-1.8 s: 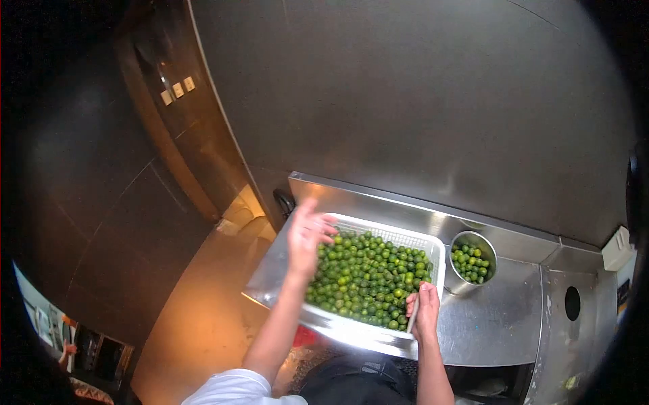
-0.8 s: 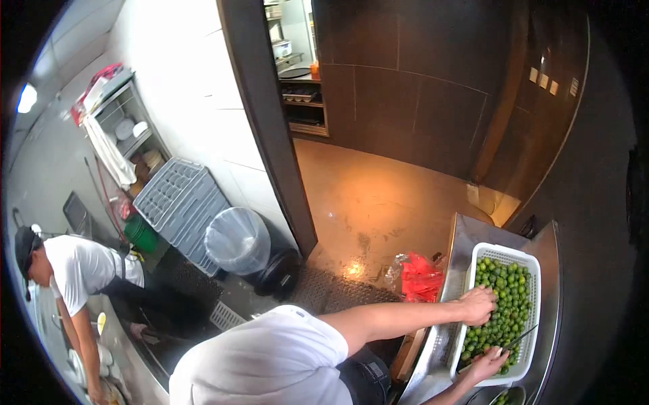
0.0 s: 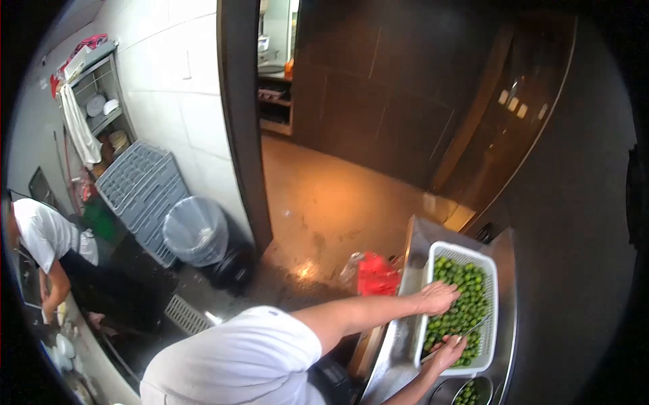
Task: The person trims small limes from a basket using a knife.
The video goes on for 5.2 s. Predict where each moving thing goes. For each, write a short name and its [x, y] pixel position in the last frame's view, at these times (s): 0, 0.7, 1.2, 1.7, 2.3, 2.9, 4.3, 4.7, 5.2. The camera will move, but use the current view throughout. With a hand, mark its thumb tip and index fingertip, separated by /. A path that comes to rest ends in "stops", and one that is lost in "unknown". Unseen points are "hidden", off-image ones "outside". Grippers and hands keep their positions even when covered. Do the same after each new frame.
paring knife with white handle: [459, 339] [469, 354] [471, 355] [471, 348] [449, 350] [468, 342] [460, 315] [464, 315] [463, 322]
small yellow-green lime: hidden hidden hidden hidden hidden [469, 302] [461, 313] stops
left hand: [444, 307]/[449, 299] [444, 343]/[456, 336] [483, 294]/[488, 282] [456, 300]/[454, 299] [449, 300]/[457, 297] [470, 302]/[478, 300] [460, 310]/[464, 308] stops
right hand: [454, 337]/[463, 335] [464, 350]/[476, 353] [467, 351]/[477, 353] [468, 347]/[477, 346] [467, 343]/[472, 336] [467, 342]/[470, 341] [454, 322]/[464, 322] [456, 324]/[465, 323] [462, 326]/[462, 321]

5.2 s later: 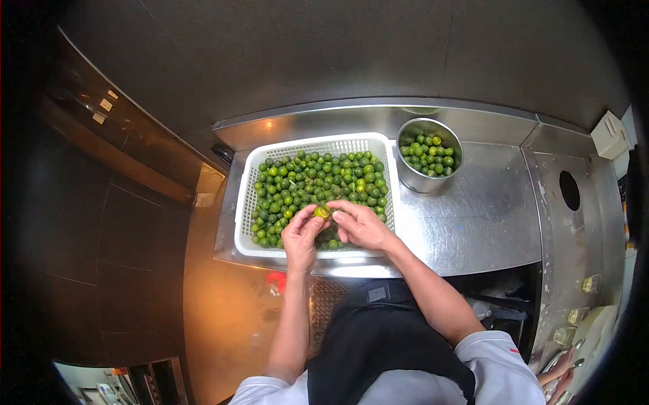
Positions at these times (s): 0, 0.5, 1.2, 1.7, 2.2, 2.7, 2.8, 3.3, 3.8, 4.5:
paring knife with white handle: [330, 210] [362, 195] [368, 199] [342, 196] [331, 204] [331, 206] [332, 206] [332, 201] [332, 196] [368, 200]
small yellow-green lime: [320, 213] [337, 152] hidden hidden hidden hidden hidden hidden hidden hidden
small light green lime: hidden hidden [341, 194] [330, 200] [328, 198] [329, 198] [328, 198] [333, 201] [332, 201] [388, 135]
left hand: [318, 218]/[315, 206] [331, 170]/[313, 149] [341, 200]/[343, 190] [328, 206]/[326, 191] [327, 203]/[325, 191] [325, 203]/[326, 193] [325, 202]/[325, 193] [327, 205]/[327, 196] [331, 207]/[327, 196] [359, 140]/[330, 113]
right hand: [336, 214]/[328, 208] [364, 193]/[359, 196] [368, 189]/[362, 187] [346, 206]/[346, 194] [338, 215]/[339, 195] [338, 216]/[340, 194] [338, 217]/[341, 195] [339, 214]/[342, 196] [343, 209]/[344, 198] [369, 192]/[363, 195]

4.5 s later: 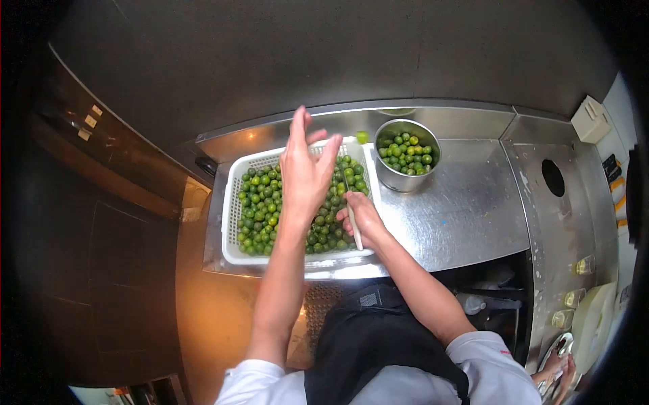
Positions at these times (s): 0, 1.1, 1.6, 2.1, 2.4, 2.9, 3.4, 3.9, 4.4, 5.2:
paring knife with white handle: [349, 202] [356, 197] [346, 192] [315, 212] [313, 210] [315, 205] [312, 210] [309, 211] [310, 207] [344, 197]
small green lime: hidden [313, 214] [313, 211] [308, 207] [307, 207] [313, 212] [305, 208] [303, 209] [307, 209] [284, 193]
left hand: [333, 143]/[305, 119] [310, 211]/[315, 202] [313, 215]/[315, 199] [307, 213]/[309, 201] [308, 211]/[308, 200] [311, 214]/[314, 203] [305, 211]/[303, 200] [300, 210]/[299, 202] [305, 213]/[302, 203] [293, 196]/[279, 184]
right hand: [349, 194]/[344, 197] [358, 187]/[352, 186] [344, 194]/[344, 188] [320, 218]/[318, 202] [319, 219]/[318, 199] [321, 214]/[320, 202] [320, 219]/[321, 195] [317, 221]/[317, 203] [320, 217]/[318, 203] [343, 195]/[343, 195]

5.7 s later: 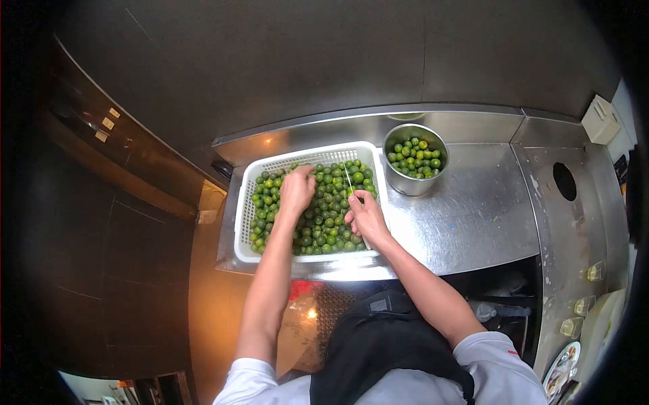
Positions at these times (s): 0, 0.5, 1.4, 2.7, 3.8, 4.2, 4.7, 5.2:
paring knife with white handle: [355, 200] [356, 198] [328, 203] [332, 194] [320, 207] [323, 211] [324, 201] [343, 195]
left hand: [312, 177]/[312, 168] [317, 181]/[321, 174] [323, 207]/[323, 197] [319, 206]/[325, 199] [314, 207]/[313, 197] [311, 206]/[310, 199] [319, 209]/[318, 201] [315, 208]/[313, 197]
right hand: [351, 198]/[355, 195] [353, 195]/[355, 193] [332, 212]/[336, 196] [336, 209]/[337, 194] [329, 217]/[332, 197] [329, 217]/[331, 200] [333, 212]/[334, 201] [345, 201]/[345, 194]

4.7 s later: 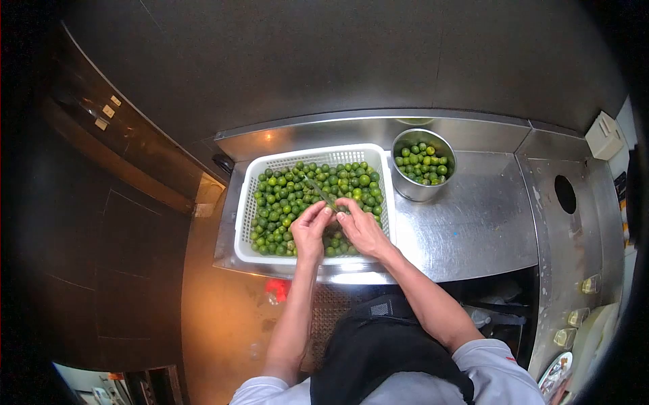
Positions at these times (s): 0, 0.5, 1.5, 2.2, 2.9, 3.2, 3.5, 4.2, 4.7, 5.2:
paring knife with white handle: [332, 204] [351, 198] [361, 206] [352, 200] [323, 210] [324, 208] [349, 198] [329, 211] [353, 218] [339, 209]
small dark green lime: hidden hidden hidden [304, 201] [326, 211] [327, 213] [328, 213] [317, 216] [254, 293] hidden
left hand: [326, 211]/[324, 203] [322, 210]/[320, 199] [286, 221]/[283, 213] [309, 203]/[311, 190] [325, 216]/[322, 204] [327, 217]/[328, 208] [328, 217]/[326, 205] [323, 210]/[324, 214] [258, 283]/[257, 280] outside
right hand: [341, 215]/[341, 203] [353, 204]/[352, 197] [355, 206]/[363, 195] [349, 206]/[355, 196] [337, 222]/[334, 203] [336, 222]/[335, 205] [350, 206]/[355, 191] [338, 223]/[348, 194] [344, 211]/[352, 194] [337, 212]/[341, 197]

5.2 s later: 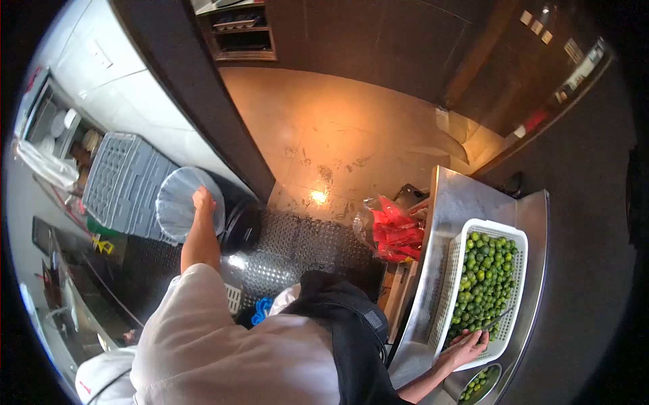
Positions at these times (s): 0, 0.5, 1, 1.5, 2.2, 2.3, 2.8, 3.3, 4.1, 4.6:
paring knife with white handle: [481, 330] [484, 334] [488, 329] [484, 330] [486, 330] [486, 328] [488, 331] [490, 331] [481, 347] [476, 355]
left hand: [206, 187]/[213, 191] [484, 296]/[496, 292] [485, 325]/[492, 317] [487, 322]/[491, 318] [485, 321]/[492, 315] [486, 319]/[493, 313] [483, 324]/[490, 316] [479, 329]/[485, 320] [514, 376]/[526, 375] [491, 327]/[497, 326]
right hand: [482, 332]/[487, 331] [479, 336]/[488, 337] [480, 336]/[490, 332] [479, 337]/[491, 333] [479, 338]/[489, 334] [479, 337]/[488, 334] [481, 340]/[489, 335] [481, 342]/[488, 334] [477, 342]/[476, 343] [483, 356]/[483, 353]

